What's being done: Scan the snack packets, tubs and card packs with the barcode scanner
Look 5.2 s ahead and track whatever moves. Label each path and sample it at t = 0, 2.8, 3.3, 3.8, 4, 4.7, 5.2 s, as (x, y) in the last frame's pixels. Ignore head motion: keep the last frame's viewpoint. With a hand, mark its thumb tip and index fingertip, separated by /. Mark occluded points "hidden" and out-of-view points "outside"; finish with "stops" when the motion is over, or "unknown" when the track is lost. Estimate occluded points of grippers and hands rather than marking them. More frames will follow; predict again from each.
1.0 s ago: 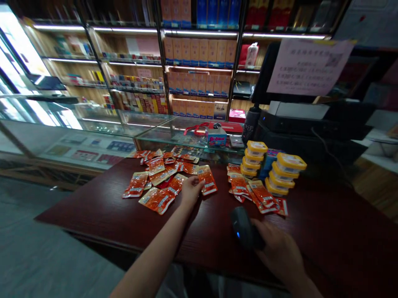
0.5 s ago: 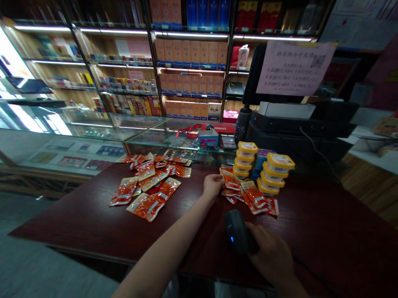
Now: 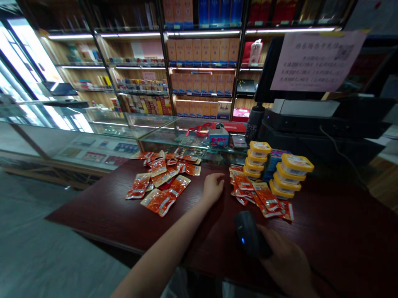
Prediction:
dark grey barcode scanner: (249, 234) (231, 211) (233, 210) (223, 201) (232, 218) (240, 225) (240, 225)
orange snack packet: (192, 170) (204, 179) (205, 179) (204, 177) (204, 178) (251, 183) (251, 189)
left hand: (223, 181)/(225, 175) (206, 185)/(204, 179) (207, 185)/(206, 177) (206, 185)/(205, 178) (206, 184)/(205, 178) (249, 183)/(247, 181) (241, 179)/(246, 177)
right hand: (263, 245)/(255, 228) (225, 225)/(225, 207) (226, 223)/(227, 212) (220, 215)/(220, 203) (240, 232)/(236, 219) (253, 237)/(246, 221) (253, 237)/(246, 220)

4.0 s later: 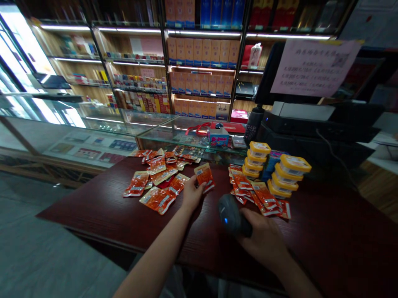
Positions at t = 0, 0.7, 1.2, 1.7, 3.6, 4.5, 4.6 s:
dark grey barcode scanner: (232, 216) (240, 223) (240, 223) (240, 225) (232, 200) (236, 217) (238, 221)
orange snack packet: (204, 177) (251, 183) (251, 188) stops
orange snack packet: (192, 157) (192, 157) (192, 157) hidden (209, 178) (208, 176) (208, 174)
left hand: (207, 183)/(206, 177) (249, 182)/(247, 181) (241, 178)/(245, 177) (198, 165)/(200, 162) (209, 180)/(210, 178) (206, 177)/(204, 179) (208, 174)/(205, 177)
right hand: (240, 230)/(236, 217) (252, 235)/(245, 219) (253, 235)/(246, 219) (252, 236)/(246, 220) (225, 212)/(227, 200) (249, 230)/(240, 216) (251, 232)/(242, 217)

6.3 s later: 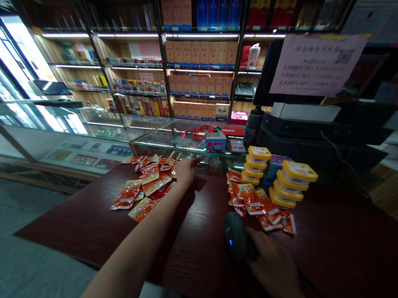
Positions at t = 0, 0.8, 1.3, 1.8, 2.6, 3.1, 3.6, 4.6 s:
dark grey barcode scanner: (238, 237) (241, 225) (230, 209) (230, 211) (232, 241) (231, 239) (232, 237) (235, 238)
orange snack packet: (195, 161) (199, 181) (203, 183) (202, 185) (198, 171) (226, 167) (229, 171) (234, 177)
left hand: (193, 164)/(198, 162) (203, 181)/(205, 181) (206, 186)/(206, 184) (206, 186)/(205, 184) (198, 180)/(196, 177) (222, 164)/(217, 163) unknown
right hand: (253, 249)/(243, 232) (242, 239)/(241, 222) (219, 224)/(225, 219) (223, 226)/(227, 215) (248, 253)/(238, 236) (247, 250)/(237, 234) (249, 251)/(239, 232) (247, 249)/(241, 237)

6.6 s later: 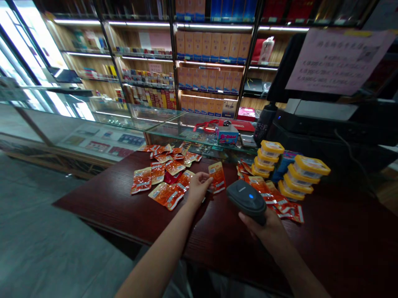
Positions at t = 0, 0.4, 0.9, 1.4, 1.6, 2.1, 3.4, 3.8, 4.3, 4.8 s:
dark grey barcode scanner: (251, 206) (248, 204) (241, 224) (240, 223) (240, 223) (241, 225) (242, 225) (242, 223) (247, 204) (245, 204)
orange snack packet: (216, 177) (216, 177) (226, 173) (246, 164) stops
orange snack packet: (175, 167) (175, 167) (175, 167) (175, 167) (175, 167) (175, 167) (208, 176) (208, 184) (218, 184) (217, 184)
left hand: (215, 178)/(210, 179) (213, 177)/(209, 178) (223, 172)/(218, 174) (244, 162)/(243, 161) (245, 165)/(249, 162) (220, 173)/(222, 168) (200, 164)/(202, 166) (211, 177)/(205, 171) (221, 182)/(220, 179) (221, 183)/(220, 179)

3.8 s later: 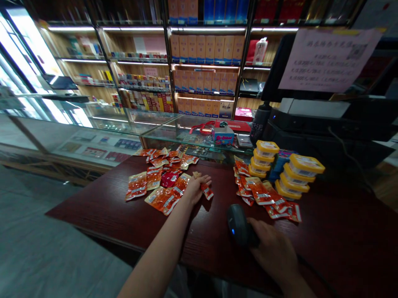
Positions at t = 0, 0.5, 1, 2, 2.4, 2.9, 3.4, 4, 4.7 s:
dark grey barcode scanner: (240, 226) (243, 206) (241, 206) (239, 223) stops
orange snack packet: (205, 187) (214, 187) (214, 187) (243, 162) (246, 165) (245, 168) stops
orange snack packet: (182, 184) (182, 184) (182, 184) (182, 184) (182, 184) (182, 184) (187, 181) (192, 174) (209, 184)
left hand: (207, 180)/(202, 174) (218, 184)/(217, 181) (218, 185)/(217, 182) (239, 162)/(237, 162) (241, 167)/(246, 164) (232, 172)/(230, 164) (187, 182)/(185, 180) (189, 169)/(189, 164) (203, 177)/(199, 177)
right hand: (256, 238)/(246, 222) (238, 219)/(238, 208) (234, 218)/(235, 212) (255, 235)/(246, 223) (254, 233)/(246, 222) (257, 235)/(247, 222) (256, 236)/(248, 223) (257, 236)/(248, 222) (254, 234)/(247, 221)

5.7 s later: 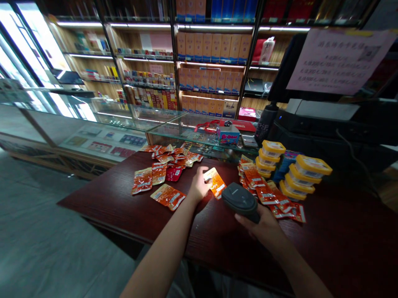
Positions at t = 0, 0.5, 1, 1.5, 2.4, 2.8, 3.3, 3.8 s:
dark grey barcode scanner: (241, 202) (248, 216) (246, 224) (248, 224) stops
orange snack packet: (215, 182) (217, 179) (233, 168) (251, 162) stops
orange snack packet: (168, 197) (168, 197) (168, 197) (168, 197) (168, 197) (168, 197) (176, 199) (216, 185)
left hand: (212, 182)/(209, 170) (213, 177)/(206, 174) (229, 161)/(224, 162) (249, 171)/(250, 164) (241, 174)/(241, 164) (207, 186)/(209, 178) (178, 203)/(166, 194) (216, 189)/(204, 168)
right hand: (236, 214)/(235, 205) (254, 229)/(248, 216) (262, 235)/(253, 220) stops

